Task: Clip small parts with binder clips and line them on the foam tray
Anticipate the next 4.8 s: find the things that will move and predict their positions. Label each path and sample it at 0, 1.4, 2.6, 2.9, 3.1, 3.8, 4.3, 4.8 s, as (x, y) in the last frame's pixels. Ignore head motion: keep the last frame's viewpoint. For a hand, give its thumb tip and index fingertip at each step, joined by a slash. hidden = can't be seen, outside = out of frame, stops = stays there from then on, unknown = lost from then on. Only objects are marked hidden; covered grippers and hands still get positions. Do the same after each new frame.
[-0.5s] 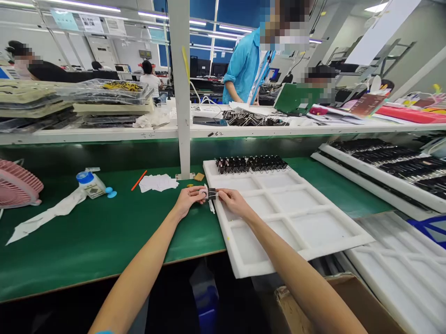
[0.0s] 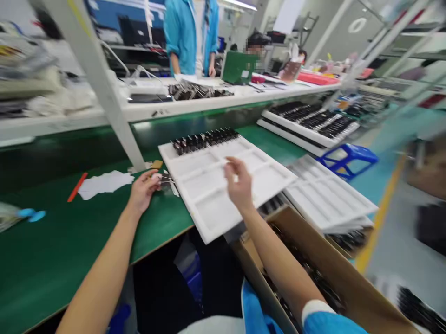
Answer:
small pink watch case: (156, 178) (160, 177) (158, 181) (157, 185) (163, 184) (166, 185) (167, 188) (172, 152)
black binder clip: (160, 181) (157, 186) (154, 192) (156, 195) (157, 195) (159, 195) (159, 191) (167, 152)
black binder clip: hidden hidden hidden hidden (288, 208) (176, 183) (175, 187) (178, 154)
left hand: (161, 178)/(158, 171) (163, 178)/(159, 173) (159, 180)/(159, 175) (161, 182)/(160, 178) (164, 184)/(164, 179) (165, 185)/(168, 180) (170, 189)/(173, 183) (155, 177)/(155, 169)
right hand: (230, 171)/(227, 165) (269, 253)/(271, 250) unknown

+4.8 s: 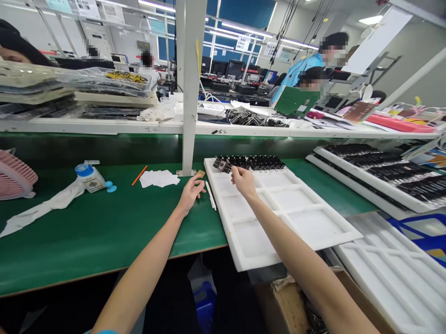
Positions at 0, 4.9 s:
left hand: (205, 183)/(203, 175) (214, 192)/(211, 191)

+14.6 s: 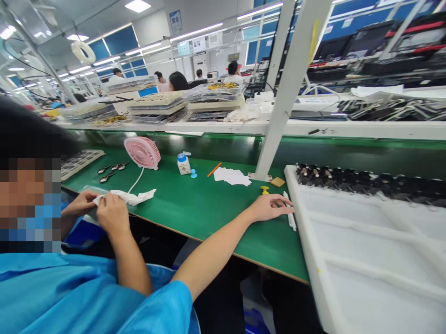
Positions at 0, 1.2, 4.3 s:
left hand: (297, 213)/(292, 207) (298, 214)/(292, 207) (276, 200)/(266, 194)

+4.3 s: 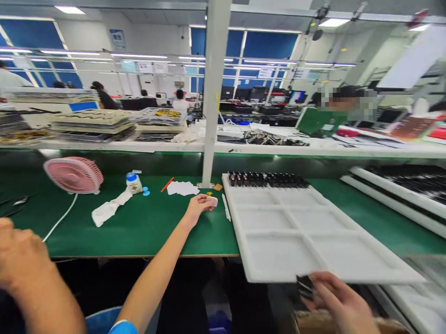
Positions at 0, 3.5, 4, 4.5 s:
small pink watch case: (213, 201) (218, 205) (218, 205) (221, 209)
left hand: (214, 202)/(210, 199) (222, 202)/(222, 204) (223, 203)/(222, 205) (227, 208)/(226, 209)

